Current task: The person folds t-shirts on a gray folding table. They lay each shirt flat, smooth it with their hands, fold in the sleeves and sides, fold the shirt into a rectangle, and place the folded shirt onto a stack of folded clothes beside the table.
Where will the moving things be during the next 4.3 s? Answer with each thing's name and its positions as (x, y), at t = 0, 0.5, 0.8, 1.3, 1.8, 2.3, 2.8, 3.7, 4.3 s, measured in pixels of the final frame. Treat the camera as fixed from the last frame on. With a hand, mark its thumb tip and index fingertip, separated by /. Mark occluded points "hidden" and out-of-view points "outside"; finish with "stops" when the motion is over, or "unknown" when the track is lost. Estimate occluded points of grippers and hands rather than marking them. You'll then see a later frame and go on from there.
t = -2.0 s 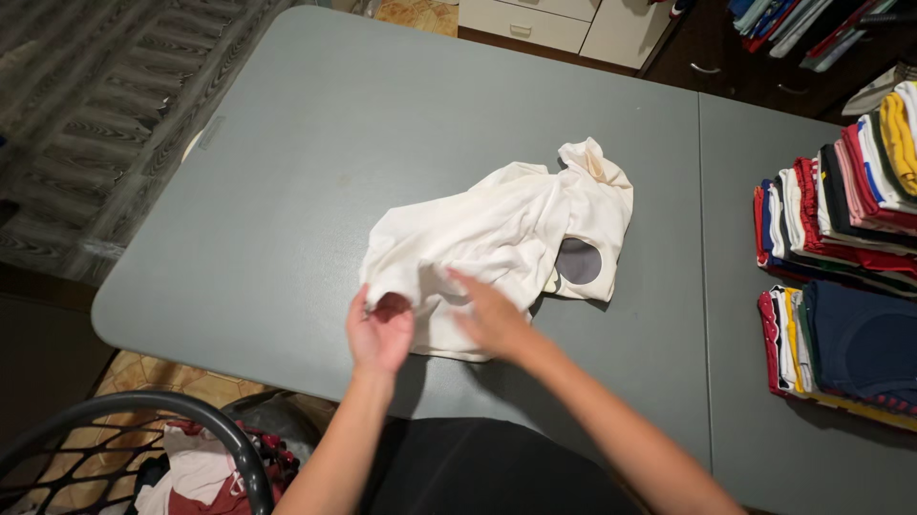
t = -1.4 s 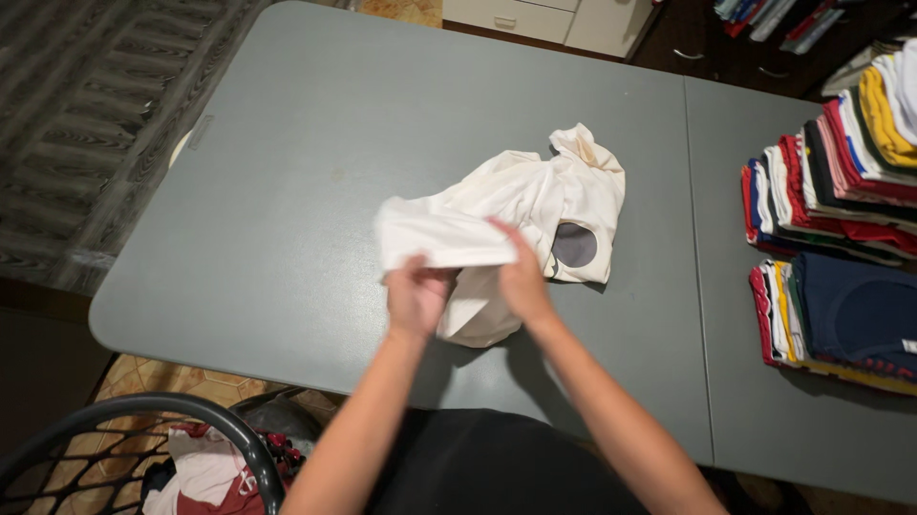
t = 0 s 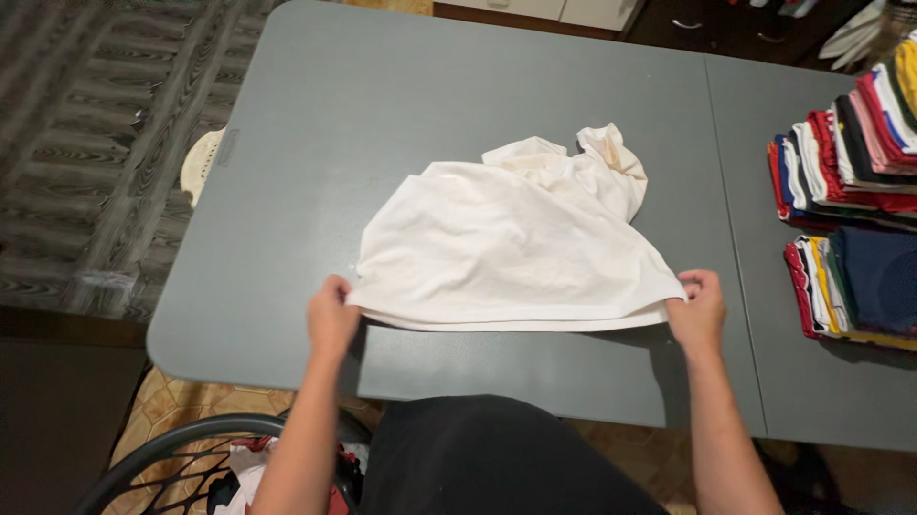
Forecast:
white t-shirt: (509, 243) (520, 250) (524, 231) (540, 310) outside (502, 123) (491, 77) (510, 94) (515, 130)
left hand: (350, 297)/(344, 291) (321, 299)/(317, 275) (367, 204)/(369, 195) (533, 262)/(543, 283) outside (350, 232)/(366, 214) (290, 149)/(300, 128) (323, 176)/(313, 165) (366, 256)/(382, 232)
right hand: (676, 291)/(691, 276) (706, 338)/(694, 311) (664, 210)/(674, 179) (578, 280)/(551, 270) (720, 24)/(716, 6) (684, 221)/(663, 196) (717, 153)/(711, 132) (723, 149)/(730, 135) (715, 213)/(701, 199)

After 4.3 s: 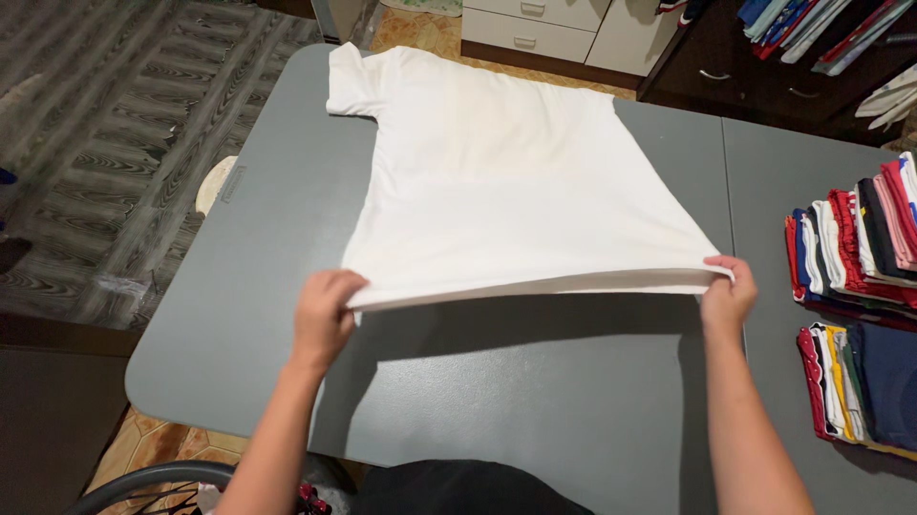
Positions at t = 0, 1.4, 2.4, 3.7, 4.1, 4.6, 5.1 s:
white t-shirt: (509, 183) (588, 239) (503, 272) (490, 312) (488, 304) (495, 296) (490, 285)
left hand: (341, 307)/(358, 285) (472, 219)/(477, 200) (300, 368)/(280, 351) (314, 188)/(306, 182) (343, 145)/(337, 148) (363, 135)/(355, 137) (398, 154)/(380, 130)
right hand: (718, 279)/(705, 263) (719, 310)/(760, 302) (637, 364)/(658, 337) (667, 298)/(686, 290) (664, 250)/(685, 239) (668, 243)/(688, 231) (681, 223)/(703, 210)

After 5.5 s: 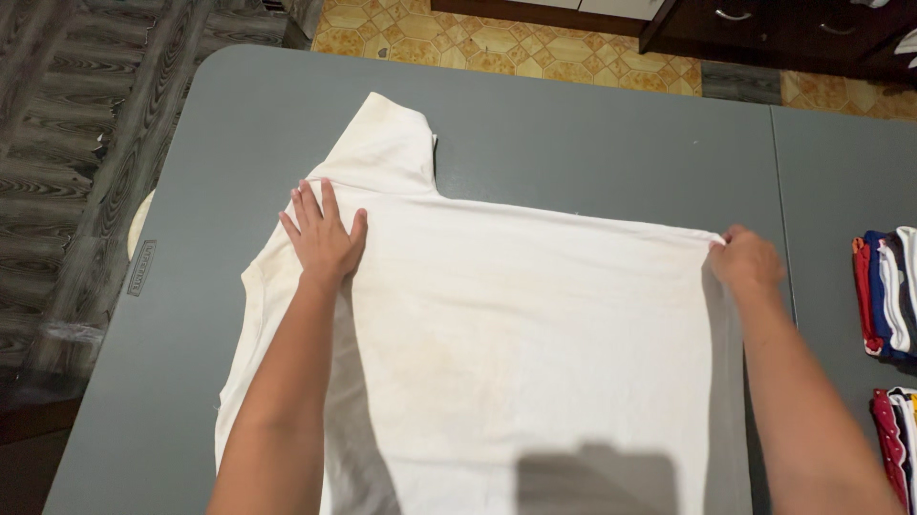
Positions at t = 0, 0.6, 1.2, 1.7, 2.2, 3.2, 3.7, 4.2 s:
white t-shirt: (480, 358) (486, 354) (477, 387) (472, 393) (463, 390) (469, 380) (471, 395) (468, 407)
left hand: (363, 213)/(322, 182) (477, 329)/(454, 283) (307, 424)/(253, 393) outside outside (209, 441)/(194, 425) (219, 482)/(190, 462) (214, 491)/(168, 496)
right hand: (715, 243)/(728, 242) (602, 328)/(638, 303) (658, 478)/(706, 454) outside outside (724, 452)/(744, 460) (716, 488)/(741, 489) (732, 479)/(752, 483)

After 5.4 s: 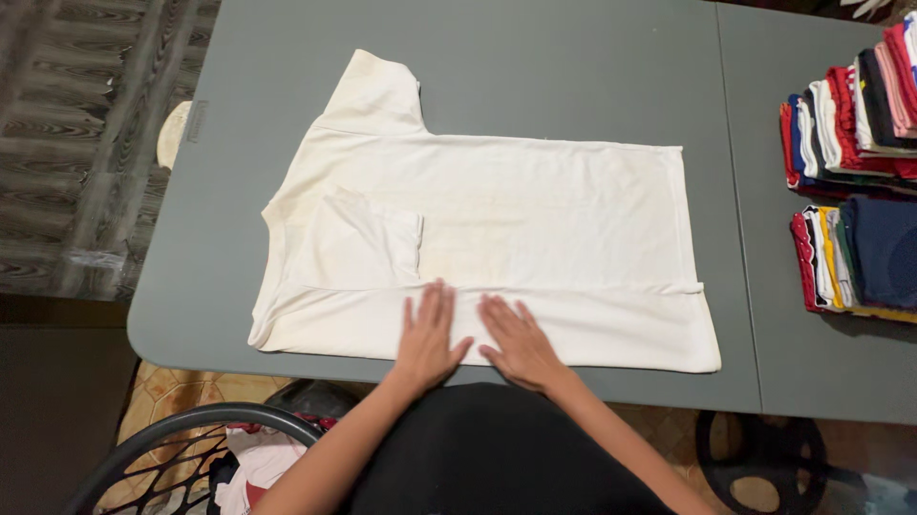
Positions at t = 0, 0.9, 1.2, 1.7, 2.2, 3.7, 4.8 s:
white t-shirt: (480, 250) (480, 250) (472, 275) (473, 277) (470, 267) (478, 265) (480, 266)
left hand: (468, 338)/(445, 287) (365, 286)/(305, 266) (383, 286)/(321, 263) (388, 288)/(339, 255) (387, 287)/(340, 254) (310, 221)/(308, 216) (360, 257)/(314, 237)
right hand: (482, 349)/(485, 306) (485, 254)/(483, 239) (397, 256)/(411, 237) (374, 217)/(387, 211) (317, 204)/(340, 216) (405, 245)/(417, 242) (450, 278)/(443, 250)

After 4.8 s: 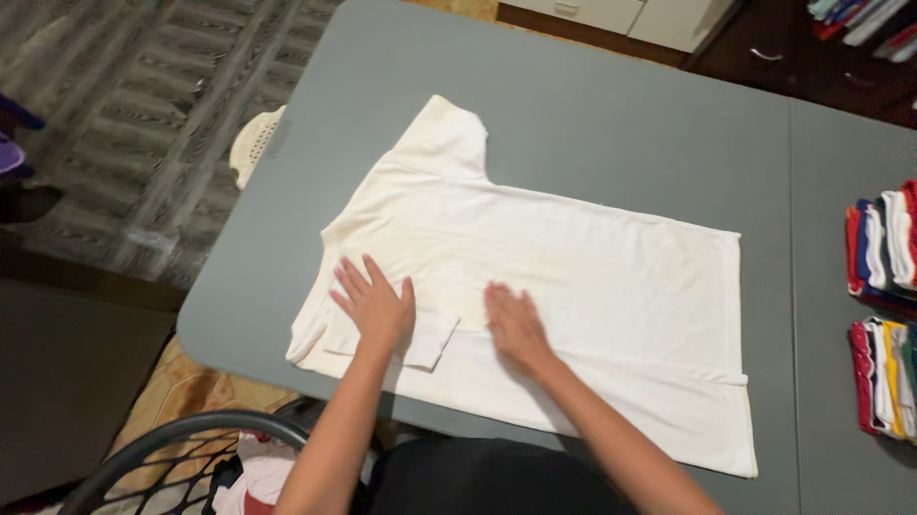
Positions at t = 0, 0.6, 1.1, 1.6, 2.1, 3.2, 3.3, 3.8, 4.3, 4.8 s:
white t-shirt: (519, 308) (519, 308) (523, 315) (536, 324) (527, 338) (527, 337) (528, 339) (528, 339) (528, 339) (519, 336)
left hand: (409, 284)/(369, 257) (416, 189)/(382, 168) (427, 139)/(410, 129) (357, 236)/(360, 231) (352, 325)/(358, 300) (365, 243)/(335, 212) (445, 250)/(408, 217) (430, 246)/(370, 221) (362, 294)/(348, 274) (357, 377)/(346, 345)
right hand: (494, 319)/(490, 290) (718, 288)/(733, 276) (745, 246)/(755, 238) (811, 328)/(816, 319) (751, 355)/(762, 342) (740, 318)/(756, 310) (690, 296)/(708, 278) (638, 308)/(671, 281) (513, 303)/(512, 280) (379, 336)/(380, 329)

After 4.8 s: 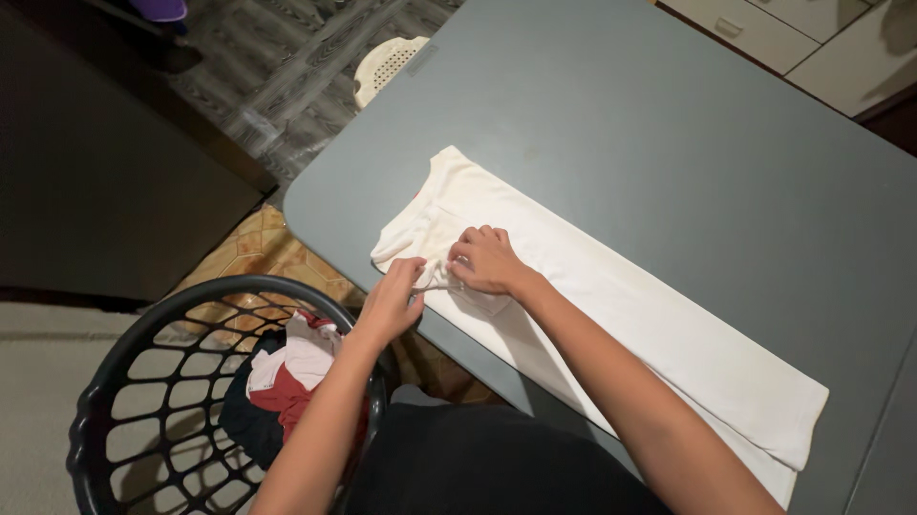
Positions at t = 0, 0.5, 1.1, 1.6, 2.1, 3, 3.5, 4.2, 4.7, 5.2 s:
white t-shirt: (580, 318) (583, 318) (587, 328) (591, 322) (590, 327) (589, 321) (582, 320) (582, 320) (582, 315) (632, 327)
left hand: (420, 295)/(422, 263) (425, 308)/(420, 301) (407, 298)/(415, 282) (411, 318)/(421, 301) (418, 247)/(421, 234) (452, 213)/(447, 183) (509, 222)/(476, 172) (529, 217)/(514, 181) (596, 305)/(592, 256) (699, 357)/(664, 332)
right hand: (452, 267)/(453, 262) (496, 333)/(514, 331) (503, 298)/(505, 276) (497, 344)/(501, 326) (510, 284)/(511, 276) (530, 277)/(544, 253) (511, 273)/(527, 239) (778, 433)/(820, 454) (774, 433)/(798, 456) outside/(865, 385)

